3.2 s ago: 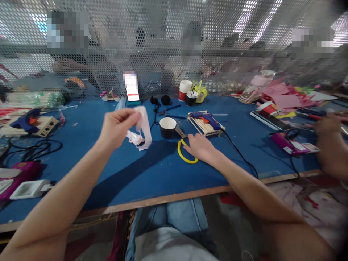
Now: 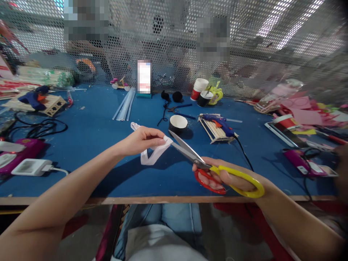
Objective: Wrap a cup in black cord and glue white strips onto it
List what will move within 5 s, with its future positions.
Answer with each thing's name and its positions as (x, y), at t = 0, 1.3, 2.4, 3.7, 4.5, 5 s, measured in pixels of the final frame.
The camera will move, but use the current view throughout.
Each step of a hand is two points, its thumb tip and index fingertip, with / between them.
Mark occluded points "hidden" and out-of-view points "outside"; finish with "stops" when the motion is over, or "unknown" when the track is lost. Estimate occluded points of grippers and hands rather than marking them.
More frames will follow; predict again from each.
scissors with red and yellow handles: (207, 167) (207, 165) (218, 153) (217, 165) stops
paper cup wrapped in black cord: (178, 125) (178, 125) (183, 124) (195, 127) stops
white ribbon bundle: (149, 145) (145, 137) (147, 138) (147, 137) (162, 101) (162, 101)
white ribbon strip: hidden hidden hidden (163, 167) (183, 148) (163, 119)
left hand: (167, 141)/(164, 147) (173, 146)/(167, 148) (167, 137)/(165, 141) (146, 136)/(147, 130) (181, 128)/(182, 122) (169, 121)/(166, 112)
right hand: (214, 178)/(195, 172) (215, 163)/(194, 171) (213, 158)/(217, 150) (181, 152)/(185, 158) (195, 138)/(188, 141) (213, 117)/(183, 125)

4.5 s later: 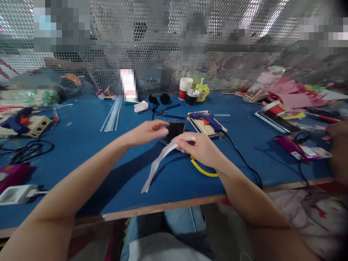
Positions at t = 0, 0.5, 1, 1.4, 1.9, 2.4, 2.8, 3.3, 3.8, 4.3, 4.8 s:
white ribbon strip: (162, 156) (146, 126) (135, 134) stops
left hand: (165, 133)/(167, 126) (154, 127)/(151, 118) (166, 135)/(164, 139) (182, 150)/(183, 151) (176, 146)/(172, 148) unknown
right hand: (177, 142)/(172, 146) (192, 118)/(166, 129) (204, 115)/(167, 124) (202, 125)/(165, 132) (213, 117)/(177, 132) unknown

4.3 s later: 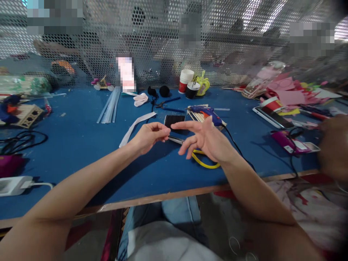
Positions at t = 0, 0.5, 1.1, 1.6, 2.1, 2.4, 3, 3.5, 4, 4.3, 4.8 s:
paper cup wrapped in black cord: (174, 122) (174, 122) (174, 122) (174, 122) (172, 123) (163, 119) (160, 114) (164, 116) stops
white ribbon strip: (134, 124) (134, 124) (134, 124) (134, 124) (136, 121) (131, 110) (145, 111) (161, 106) (172, 135) (175, 132) (175, 132)
left hand: (174, 131)/(169, 132) (174, 134)/(171, 128) (152, 110)/(151, 108) (150, 111)/(149, 108) (140, 122)/(141, 117) (137, 108)/(134, 109) (149, 119)/(141, 119) (159, 117)/(152, 124) (178, 142)/(171, 145) (175, 146)/(171, 142) (171, 147)/(166, 149)
right hand: (200, 116)/(172, 124) (175, 136)/(172, 137) (220, 151)/(224, 155) (232, 173)/(238, 177) (178, 125)/(177, 123) (165, 121)/(167, 123) (161, 125)/(163, 122) (167, 128)/(167, 120) (179, 118)/(182, 124) (184, 113)/(187, 121) (188, 110)/(188, 117)

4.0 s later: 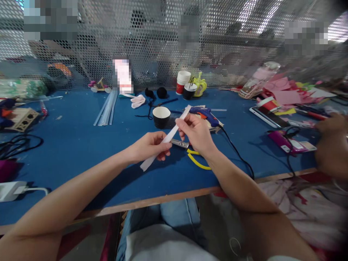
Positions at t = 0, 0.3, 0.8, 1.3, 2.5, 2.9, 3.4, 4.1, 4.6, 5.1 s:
scissors with red and yellow handles: (192, 152) (192, 152) (192, 152) (192, 152) (192, 152) (192, 152) (191, 150) (183, 162) (182, 161) (181, 160)
white ribbon strip: (167, 138) (171, 134) (171, 134) (152, 125) (147, 131) (147, 134) (138, 129) (131, 127) (126, 124) (126, 124)
left hand: (175, 144)/(169, 147) (173, 148)/(168, 144) (169, 149)/(163, 151) (162, 134)/(155, 138) (161, 136)/(159, 136) (161, 141)/(156, 143) (151, 132)/(145, 136) (143, 126)/(139, 133) (140, 122)/(136, 130) (140, 123)/(136, 131)
right hand: (176, 121)/(179, 126) (181, 115)/(184, 123) (184, 112)/(185, 119) (169, 126)/(167, 132) (153, 146)/(158, 149) (152, 149)/(157, 154) (201, 155)/(191, 141) (197, 160)/(176, 157) (188, 150)/(174, 161) (186, 150)/(172, 162)

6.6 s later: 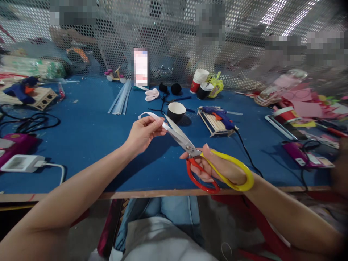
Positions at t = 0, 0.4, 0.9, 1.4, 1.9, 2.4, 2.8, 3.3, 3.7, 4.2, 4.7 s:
scissors with red and yellow handles: (200, 155) (200, 156) (200, 157) (201, 158) (202, 158) (201, 158) (202, 157) (202, 157) (203, 158) (205, 159) (205, 161)
white ribbon strip: (154, 116) (155, 117) (155, 118) (156, 118) (157, 118) (160, 120) (160, 120) (159, 119) (158, 119) (158, 121) (159, 122)
left hand: (164, 120)/(163, 122) (165, 121)/(163, 123) (166, 121)/(163, 125) (167, 122)/(165, 124) (167, 124)/(166, 125) (166, 123)/(161, 124) (167, 124)/(164, 125) (166, 124)/(163, 124) (168, 126)/(166, 127) (166, 129)/(166, 130) (167, 130)/(166, 131)
right hand: (201, 144)/(182, 158) (200, 145)/(182, 158) (200, 147)/(183, 160) (200, 149)/(185, 161) (202, 150)/(185, 161) (213, 150)/(185, 159) (211, 149)/(187, 159) (207, 150)/(187, 159) (208, 156)/(189, 160) (200, 166)/(191, 161) (198, 167)/(191, 163)

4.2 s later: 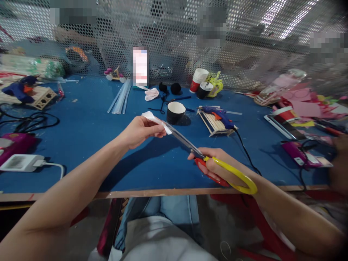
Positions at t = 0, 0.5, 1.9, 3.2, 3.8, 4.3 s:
scissors with red and yellow handles: (204, 158) (204, 160) (203, 160) (201, 151) (201, 153) (202, 154)
right hand: (199, 165)/(190, 160) (197, 166)/(190, 162) (204, 175)/(190, 164) (209, 149)/(189, 155) (194, 156)/(190, 158) (197, 163)/(192, 158)

